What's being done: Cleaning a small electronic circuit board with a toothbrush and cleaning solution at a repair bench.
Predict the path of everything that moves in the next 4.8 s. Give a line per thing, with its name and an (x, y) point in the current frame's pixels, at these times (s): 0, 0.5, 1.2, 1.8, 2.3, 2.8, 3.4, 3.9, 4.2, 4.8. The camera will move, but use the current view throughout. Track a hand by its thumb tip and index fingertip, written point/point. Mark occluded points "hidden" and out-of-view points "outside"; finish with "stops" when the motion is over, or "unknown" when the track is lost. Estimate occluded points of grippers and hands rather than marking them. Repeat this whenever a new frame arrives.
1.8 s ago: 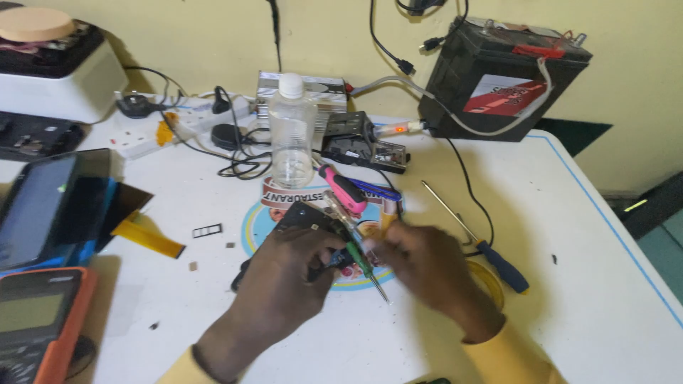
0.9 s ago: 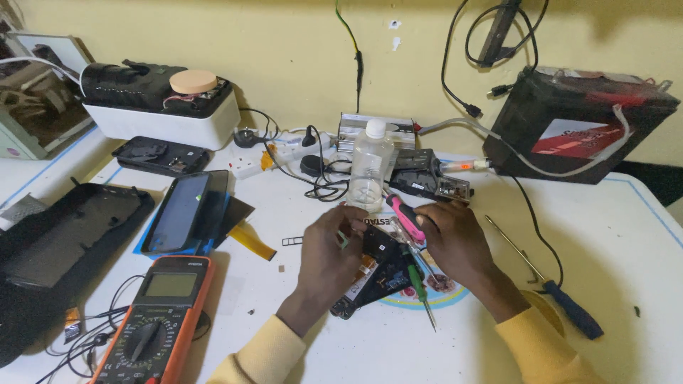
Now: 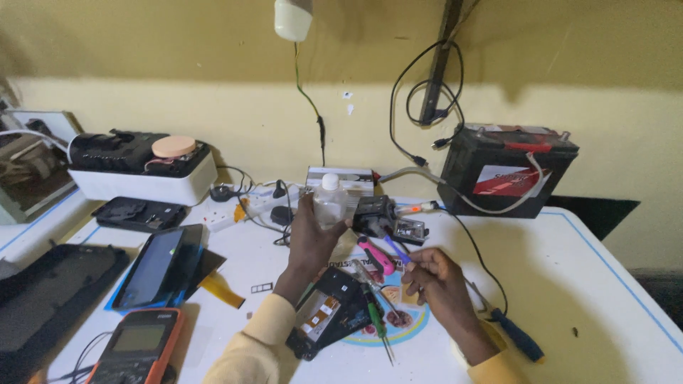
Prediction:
clear plastic bottle with white cap: (330, 206) (384, 210) (378, 208) (379, 211) (381, 213) (381, 215) (336, 198) (326, 223) (331, 228) (331, 228)
blue toothbrush: (398, 252) (443, 253) (448, 259) (449, 259) (448, 260) (447, 260) (442, 246) (450, 248) (410, 285) (408, 280)
small blue circuit board: (353, 318) (353, 318) (353, 318) (353, 318) (353, 318) (353, 318) (353, 318) (353, 318) (353, 318) (373, 318)
left hand: (349, 221)/(321, 196) (376, 228)/(394, 192) (375, 223)/(405, 203) (373, 222)/(403, 205) (377, 221)/(402, 208) (375, 226)/(401, 208) (355, 209)/(331, 179) (344, 236)/(315, 203) (345, 248)/(308, 208) (360, 325)/(365, 315)
right hand: (410, 269)/(409, 263) (464, 265)/(454, 254) (470, 268)/(457, 258) (474, 270)/(458, 259) (471, 270)/(458, 260) (470, 269)/(458, 260) (460, 259)/(456, 250) (462, 263)/(461, 255) (394, 312)/(399, 290) (394, 318)/(399, 293)

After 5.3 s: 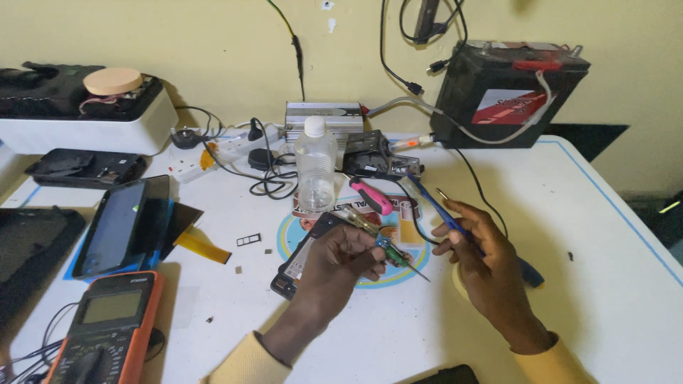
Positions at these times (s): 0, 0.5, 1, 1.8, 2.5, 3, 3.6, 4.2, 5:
blue toothbrush: (442, 213) (500, 238) (518, 289) (467, 301) (451, 299) (442, 298) (437, 298) (445, 297) (433, 302)
small blue circuit board: (388, 250) (405, 260) (423, 270) (425, 275) (415, 275) (408, 274) stops
black smartphone with green-lit screen: (446, 377) (406, 367) (365, 357) (377, 345) stops
left hand: (381, 251)/(374, 247) outside/(479, 376) (421, 282)/(416, 278) (420, 284)/(420, 282) (412, 283)/(414, 278) (403, 285)/(404, 276) (403, 284)/(402, 273) (395, 278)/(400, 266) (394, 284)/(397, 272)
right hand: (454, 232)/(446, 206) (505, 267)/(502, 247) (528, 331)/(509, 308) (486, 330)/(476, 317) (468, 330)/(454, 313) (460, 328)/(445, 312) (452, 329)/(441, 312) (462, 330)/(448, 318) (449, 331)/(438, 314)

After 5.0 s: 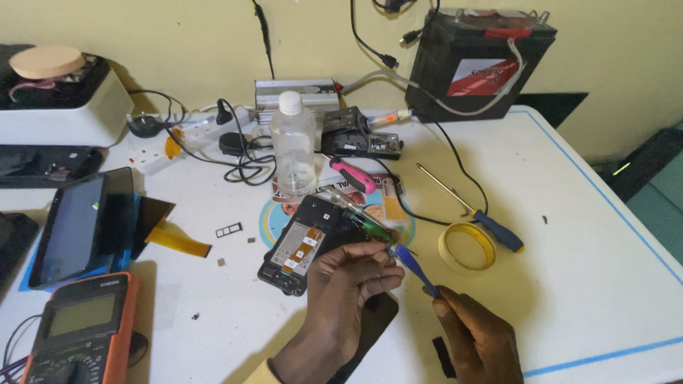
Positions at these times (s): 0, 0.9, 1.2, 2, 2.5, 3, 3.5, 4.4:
blue toothbrush: (422, 277) (453, 273) (419, 257) (402, 267) (420, 245) (444, 273) (415, 270) (466, 288)
small blue circuit board: (391, 251) (403, 243) (394, 247) (383, 252) (397, 253) (405, 246) (396, 251) (401, 237)
left hand: (383, 263)/(385, 252) (389, 242)/(396, 246) (386, 245)/(391, 255) (374, 245)/(382, 257) (384, 250)/(389, 260) (401, 258)/(397, 243) (384, 259)/(388, 252) (391, 254)/(384, 238)
right hand: (440, 304)/(427, 288) (466, 307)/(458, 272) (435, 303)/(426, 262) (419, 325)/(414, 275) (434, 294)/(429, 253) (459, 318)/(453, 283) (428, 316)/(423, 273) (464, 331)/(456, 312)

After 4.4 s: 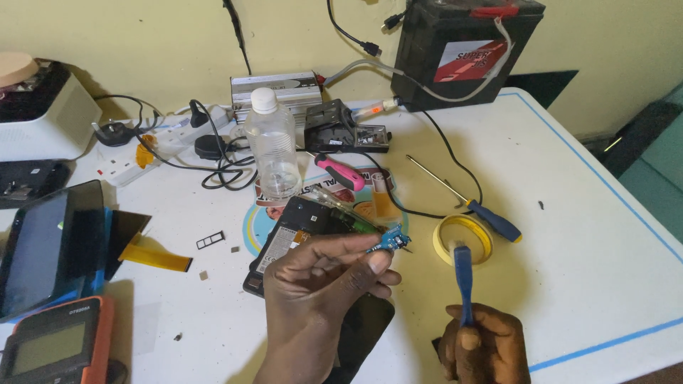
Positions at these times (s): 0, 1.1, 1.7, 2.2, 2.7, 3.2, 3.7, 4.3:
blue toothbrush: (465, 288) (407, 280) (403, 282) (436, 276) (442, 263) (412, 278) (491, 268) (413, 281)
small blue circuit board: (392, 241) (378, 244) (379, 247) (397, 256) (384, 256) (380, 267) (395, 261) (377, 280)
left hand: (381, 261)/(373, 242) (368, 254)/(369, 244) (368, 256)/(371, 243) (396, 266)/(396, 252) (376, 258)/(379, 249) (391, 273)/(392, 267) (386, 267)/(400, 254) (398, 288)/(409, 281)
right hand: (466, 336)/(456, 314) (421, 315)/(407, 309) (425, 316)/(412, 313) (458, 306)/(435, 292) (472, 292)/(453, 281) (446, 287)/(433, 294) (517, 278)/(493, 276) (450, 276)/(439, 281)

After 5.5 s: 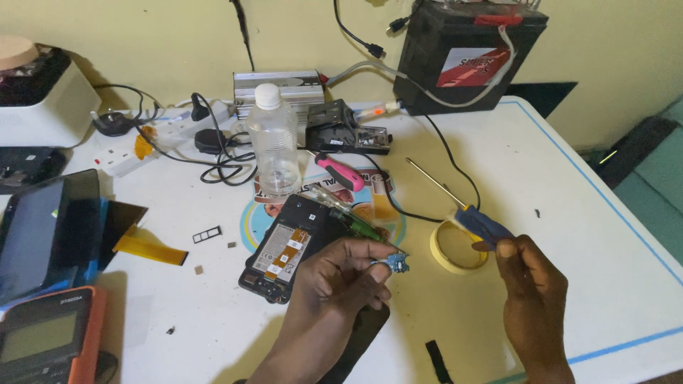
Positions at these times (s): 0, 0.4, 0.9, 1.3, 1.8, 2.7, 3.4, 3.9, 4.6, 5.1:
blue toothbrush: (488, 245) (467, 237) (514, 225) (450, 181) (445, 175) (447, 175) (445, 177) (454, 177) stops
small blue circuit board: (394, 262) (391, 253) (408, 258) (378, 236) (377, 245) (387, 241) (386, 242) (379, 229) (383, 230) (385, 231)
left hand: (385, 263)/(392, 250) (384, 261)/(386, 241) (394, 267)/(399, 244) (363, 240)/(373, 227) (350, 243)/(370, 226) (362, 244)/(380, 227) (364, 245)/(379, 224) (367, 233)/(369, 209) (369, 245)/(366, 218) (368, 242)/(369, 218)
right hand: (496, 243)/(484, 253) (407, 266)/(403, 240) (432, 266)/(424, 246) (397, 228)/(395, 235) (402, 228)/(395, 236) (409, 227)/(404, 242) (407, 229)/(398, 242) (407, 231)/(389, 219) (415, 228)/(396, 221) (412, 228)/(395, 224)

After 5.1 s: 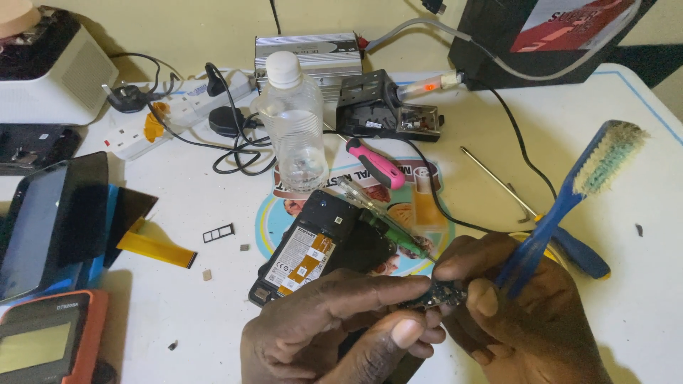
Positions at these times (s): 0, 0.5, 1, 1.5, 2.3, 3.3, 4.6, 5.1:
blue toothbrush: (561, 207) (568, 212) (571, 206) (578, 207) (571, 217) (561, 209) (560, 215) (582, 236)
small blue circuit board: (440, 294) (435, 289) (441, 293) (445, 298) (435, 296) (446, 310) (435, 301) (437, 311)
left hand: (414, 326)/(418, 282) (413, 324)/(415, 274) (411, 318)/(422, 273) (417, 316)/(431, 278) (419, 326)/(413, 284) (415, 319)/(425, 305) (400, 303)/(420, 283) (412, 324)/(418, 290)
right hand: (482, 290)/(453, 269) (478, 291)/(452, 261) (481, 300)/(459, 275) (484, 301)/(466, 287) (478, 300)/(449, 262) (477, 301)/(460, 295) (472, 321)/(460, 297) (484, 311)/(458, 289)

